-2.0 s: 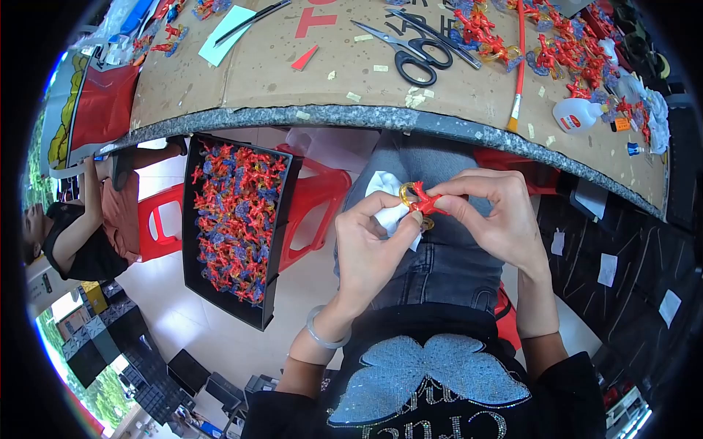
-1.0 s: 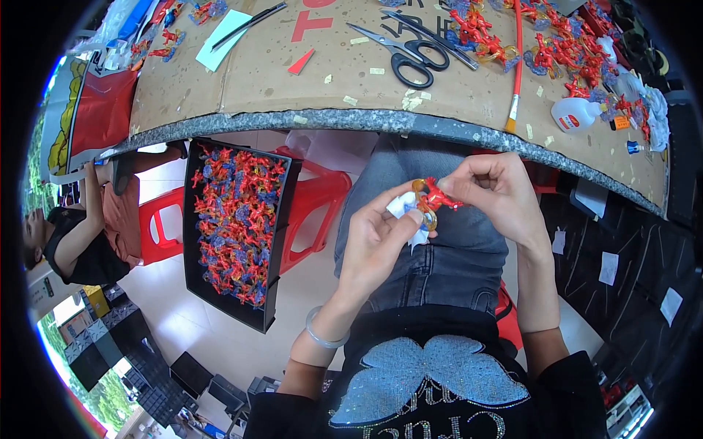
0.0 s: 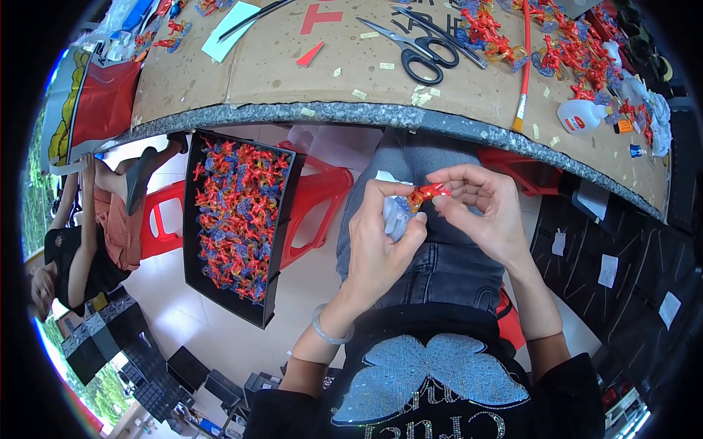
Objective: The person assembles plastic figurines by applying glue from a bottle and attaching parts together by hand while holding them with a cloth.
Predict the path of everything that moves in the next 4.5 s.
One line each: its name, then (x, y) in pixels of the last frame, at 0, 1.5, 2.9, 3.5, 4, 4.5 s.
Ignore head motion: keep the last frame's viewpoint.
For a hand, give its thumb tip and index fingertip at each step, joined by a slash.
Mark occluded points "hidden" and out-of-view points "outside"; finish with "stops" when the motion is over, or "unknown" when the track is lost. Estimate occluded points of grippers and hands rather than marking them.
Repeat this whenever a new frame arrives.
red figurine with amber swirl and blue base: (420, 198) (419, 214) (413, 200) (410, 197) (426, 207) (431, 232)
white cloth: (393, 206) (372, 201) (383, 201) (385, 206) (366, 194) (424, 244)
left hand: (418, 217)/(403, 192) (429, 240)/(396, 217) (418, 220)/(396, 190) (409, 215)/(387, 176) (362, 191)/(360, 190) (424, 237)/(436, 214)
right hand: (437, 204)/(431, 181) (434, 226)/(439, 197) (431, 210)/(434, 182) (427, 206)/(425, 187) (446, 201)/(444, 185) (446, 220)/(431, 214)

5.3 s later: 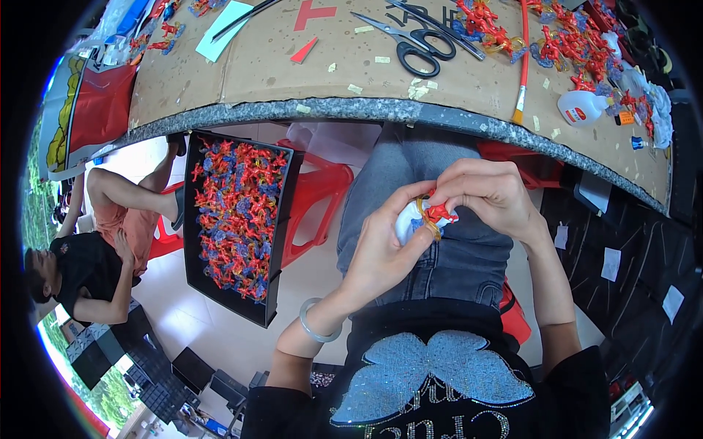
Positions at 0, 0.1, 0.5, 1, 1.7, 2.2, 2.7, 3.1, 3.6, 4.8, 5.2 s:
red figurine with amber swirl and blue base: (433, 215) (431, 213) (424, 205) (423, 207) (421, 208) (415, 208) (417, 208) (415, 205) (417, 208) (415, 200) (412, 200)
white cloth: (410, 222) (406, 220) (397, 216) (397, 219) (395, 221) stops
left hand: (433, 232)/(433, 192) (429, 229)/(430, 188) (420, 219)/(417, 175) (420, 222)/(416, 178) (418, 223)/(414, 180) (415, 220)/(405, 183) (418, 220)/(409, 180) (418, 217)/(407, 179) (418, 219)/(407, 182) (414, 213)/(412, 178) (412, 211)/(408, 179)
right hand: (446, 207)/(435, 198) (448, 204)/(436, 193) (451, 216)/(437, 183) (449, 212)/(436, 188) (444, 213)/(435, 189) (442, 213)/(429, 191) (442, 211)/(427, 188) (441, 207)/(427, 185) stops

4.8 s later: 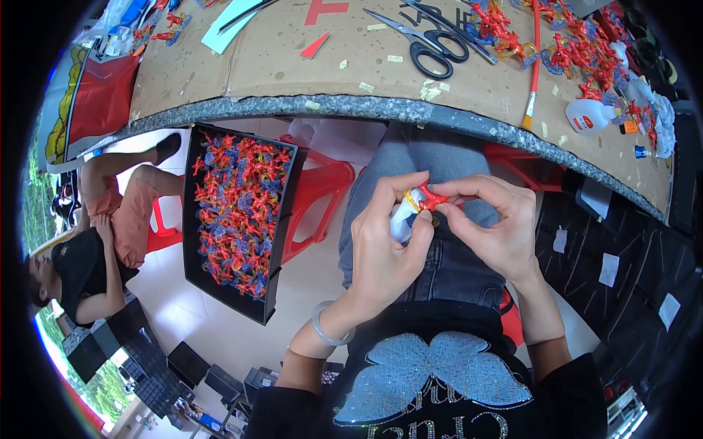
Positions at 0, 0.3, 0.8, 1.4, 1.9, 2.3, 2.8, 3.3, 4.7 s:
red figurine with amber swirl and blue base: (424, 202) (421, 202) (423, 202) (434, 207) (439, 203) (446, 187) (443, 202) (435, 196) (428, 207)
white cloth: (402, 221) (398, 221) (401, 221) (410, 229) (426, 230) (400, 198) (414, 201) (408, 206) (419, 255)
left hand: (422, 215)/(421, 180) (420, 213)/(417, 180) (420, 210)/(418, 179) (425, 206)/(430, 178) (409, 189)/(432, 187) (429, 215)/(408, 176) (429, 202)/(419, 186) (429, 205)/(415, 188) (399, 196)/(434, 224)
right hand: (452, 205)/(445, 186) (448, 207)/(442, 188) (450, 204)/(443, 187) (457, 210)/(442, 182) (457, 198)/(446, 185) (456, 187)/(456, 176) (447, 208)/(458, 201) (450, 206)/(460, 200) (444, 197)/(439, 185)

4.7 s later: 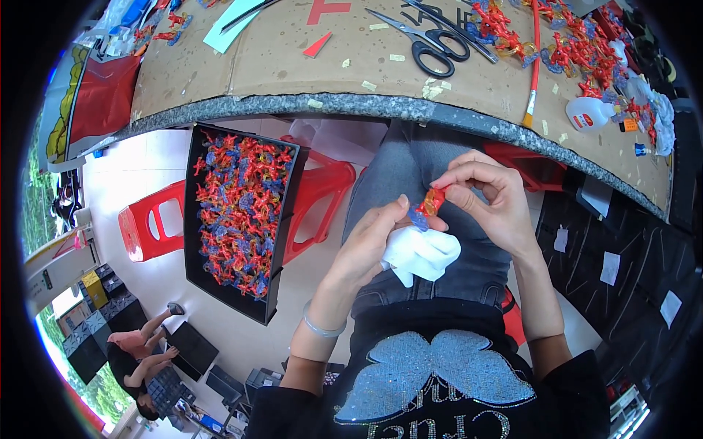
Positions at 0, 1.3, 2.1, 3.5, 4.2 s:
red figurine with amber swirl and blue base: (429, 205) (440, 215) (439, 208) (280, 198) hidden
white cloth: (421, 252) (424, 245) (406, 230) (315, 223) (427, 202)
left hand: (401, 194)/(436, 222) (433, 225)/(434, 230) (438, 224)/(430, 218) (279, 219)/(296, 207) (420, 199)/(427, 178)
right hand: (445, 194)/(440, 183) (441, 197)/(452, 203) (453, 200)/(455, 196) (473, 169)/(465, 176) outside/(416, 14)

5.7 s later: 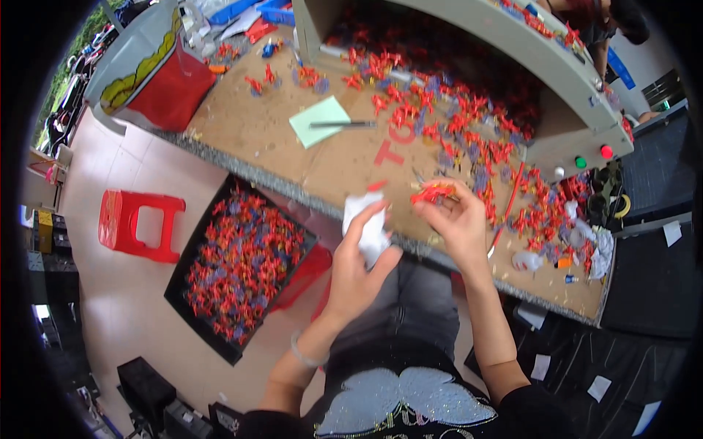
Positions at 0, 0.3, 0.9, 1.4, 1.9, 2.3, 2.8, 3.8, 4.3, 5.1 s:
red figurine with amber swirl and blue base: (435, 194) (431, 265) (448, 271) (453, 258) (461, 259) (457, 262) (453, 268) (461, 266) (460, 265) (455, 267)
white cloth: (367, 225) (410, 276) (427, 285) (427, 273) (412, 227) (439, 254) (446, 284) (456, 284) (455, 279) (447, 273)
white glue bottle with red label: (527, 260) (527, 260) (527, 260) (527, 260) (527, 260) (527, 260) (527, 260) (527, 260) (515, 283) (509, 287)
left hand: (395, 249)/(383, 209) (427, 268)/(431, 253) (447, 271)/(450, 267) (441, 257)/(445, 244) (425, 258)/(447, 223) (448, 267)/(448, 233) (457, 272)/(449, 242) (465, 275)/(465, 254) (465, 274)/(465, 254) (462, 279)/(461, 253)
right hand: (420, 200)/(428, 179) (429, 293)/(443, 259) (468, 273)/(469, 268) (471, 256)/(470, 254) (480, 250)/(478, 249) (474, 253)/(471, 252) (468, 258)/(466, 257) (523, 273)/(549, 267) (515, 289)/(515, 266) (492, 300)/(505, 279)

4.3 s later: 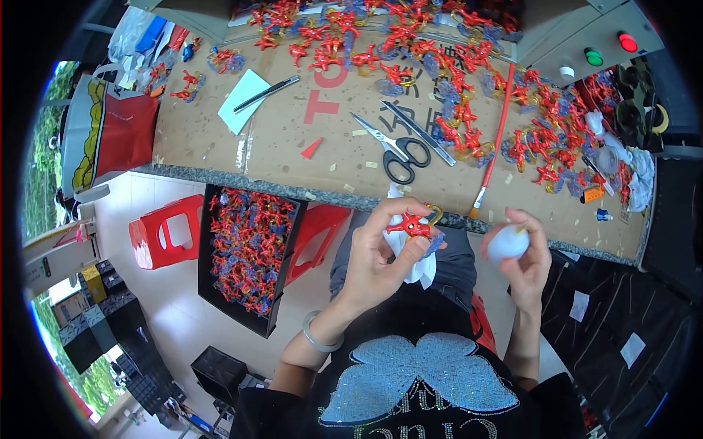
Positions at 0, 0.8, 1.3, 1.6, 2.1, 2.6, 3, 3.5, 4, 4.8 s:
red figurine with amber swirl and blue base: (418, 228) (409, 234) (412, 235) (411, 235) (407, 233) (414, 231) (431, 239) (423, 249) (421, 251) (422, 232)
white cloth: (412, 248) (399, 243) (400, 247) (399, 247) (398, 248) (401, 242) (415, 250) (408, 229) (403, 220) (405, 264)
white glue bottle with red label: (509, 244) (485, 262) (479, 270) (477, 270) (486, 265) (539, 195) stops
left hand: (427, 240)/(425, 211) (421, 248)/(415, 214) (425, 251)/(421, 219) (425, 250)/(420, 218) (419, 247)/(413, 214) (419, 244)/(401, 201) (438, 253)/(426, 224) (427, 256)/(421, 239) (421, 255)/(425, 238) (414, 237)/(423, 210)
right hand: (508, 253)/(515, 213) (467, 273)/(488, 243) (463, 282)/(485, 246) (454, 280)/(482, 250) (469, 279)/(487, 244) (529, 201)/(543, 181) (518, 246)/(540, 225) (438, 265)/(444, 243) (433, 265)/(441, 245) (439, 237)/(445, 211)

